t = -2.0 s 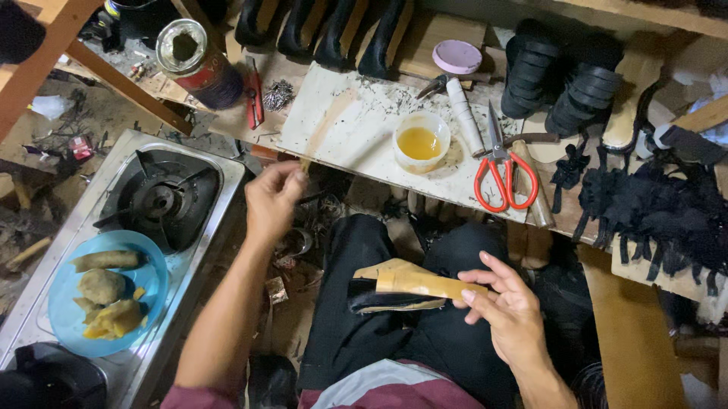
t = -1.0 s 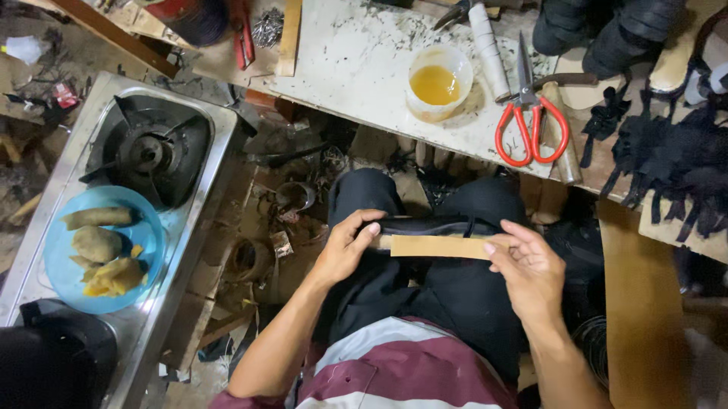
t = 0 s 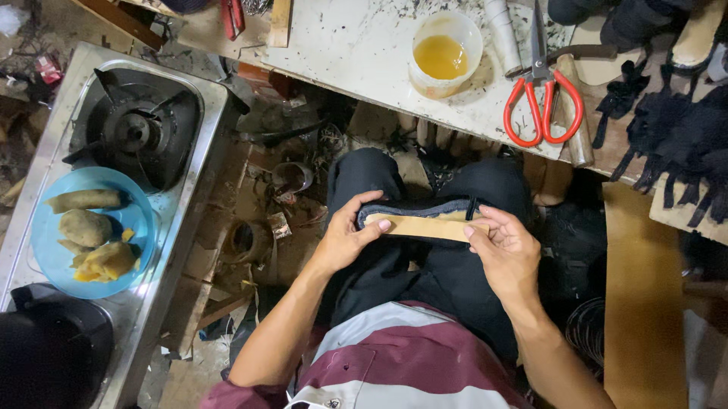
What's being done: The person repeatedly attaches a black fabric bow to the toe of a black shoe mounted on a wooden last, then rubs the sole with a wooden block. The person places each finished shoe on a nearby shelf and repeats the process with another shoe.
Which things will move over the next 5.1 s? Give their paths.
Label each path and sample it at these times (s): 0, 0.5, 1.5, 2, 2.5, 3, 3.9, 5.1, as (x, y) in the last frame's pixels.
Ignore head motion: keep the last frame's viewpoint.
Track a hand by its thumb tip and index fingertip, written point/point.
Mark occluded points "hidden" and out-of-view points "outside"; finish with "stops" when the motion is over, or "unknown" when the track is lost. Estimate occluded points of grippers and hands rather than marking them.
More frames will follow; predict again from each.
black shoe on wooden last: (419, 216) (422, 215) (445, 242) (450, 256) (374, 247) (367, 256) (395, 238) (392, 232)
tan flat strip: (423, 228) (425, 226) (441, 261) (448, 273) (371, 256) (370, 262) (405, 245) (400, 235)
left hand: (387, 226)/(382, 197) (400, 224)/(383, 198) (441, 278)/(444, 211) (448, 288)/(444, 224) (364, 244)/(379, 214) (351, 253)/(361, 215) (379, 221)/(398, 202) (372, 210)/(392, 194)
right hand: (468, 231)/(480, 209) (468, 227)/(478, 205) (464, 243)/(511, 189) (471, 234)/(529, 187) (456, 129)/(476, 93) (419, 84)/(440, 56) (416, 296)/(401, 278) (400, 303)/(391, 277)

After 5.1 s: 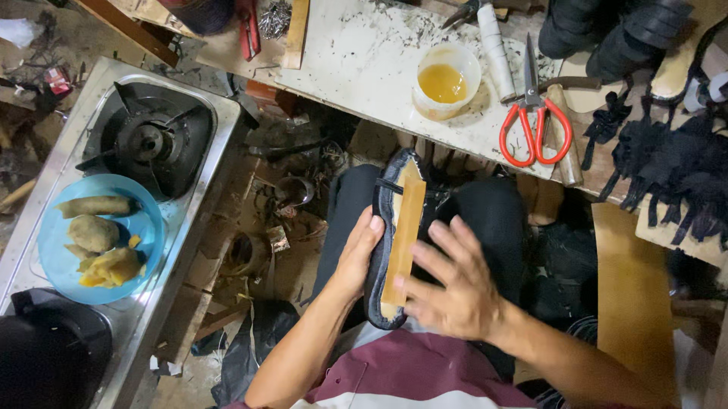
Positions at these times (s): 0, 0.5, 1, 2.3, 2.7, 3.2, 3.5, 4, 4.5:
black shoe on wooden last: (396, 241) (404, 256) (385, 262) (396, 259) (397, 261) (372, 217) (396, 244) (403, 234) (406, 232)
tan flat strip: (404, 244) (413, 271) (393, 268) (407, 274) (407, 275) (384, 217) (407, 238) (413, 228) (422, 216)
left hand: (378, 220)/(396, 206) (395, 247)/(403, 215) (369, 249)/(377, 224) (391, 249)/(396, 219) (385, 246)/(397, 220) (320, 219)/(354, 194) (313, 223)/(389, 226) (366, 227)/(386, 215) (382, 225)/(392, 211)
right hand: (404, 307)/(397, 281) (431, 230)/(430, 202) (431, 123)/(452, 96) (413, 228)/(405, 205) (422, 231)/(406, 216) (403, 300)/(427, 213) (469, 269)/(473, 189) (433, 249)/(441, 209) (397, 276)/(395, 241)

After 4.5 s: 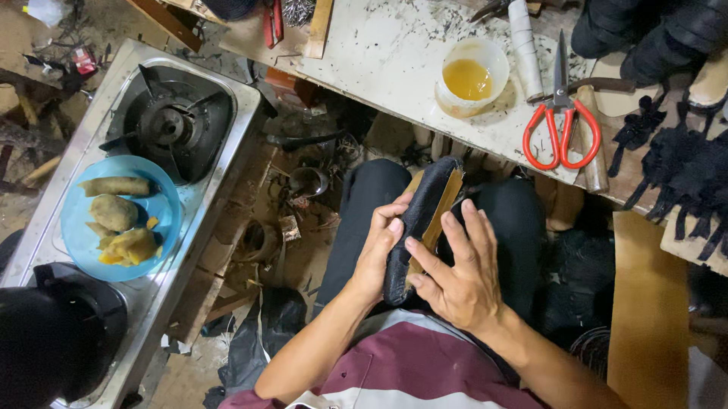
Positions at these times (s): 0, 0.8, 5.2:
black shoe on wooden last: (421, 231) (423, 235) outside
left hand: (397, 223)/(408, 209) (400, 221)/(412, 212) (378, 216)/(385, 198)
right hand: (410, 274)/(411, 240) (425, 270)/(421, 243) outside

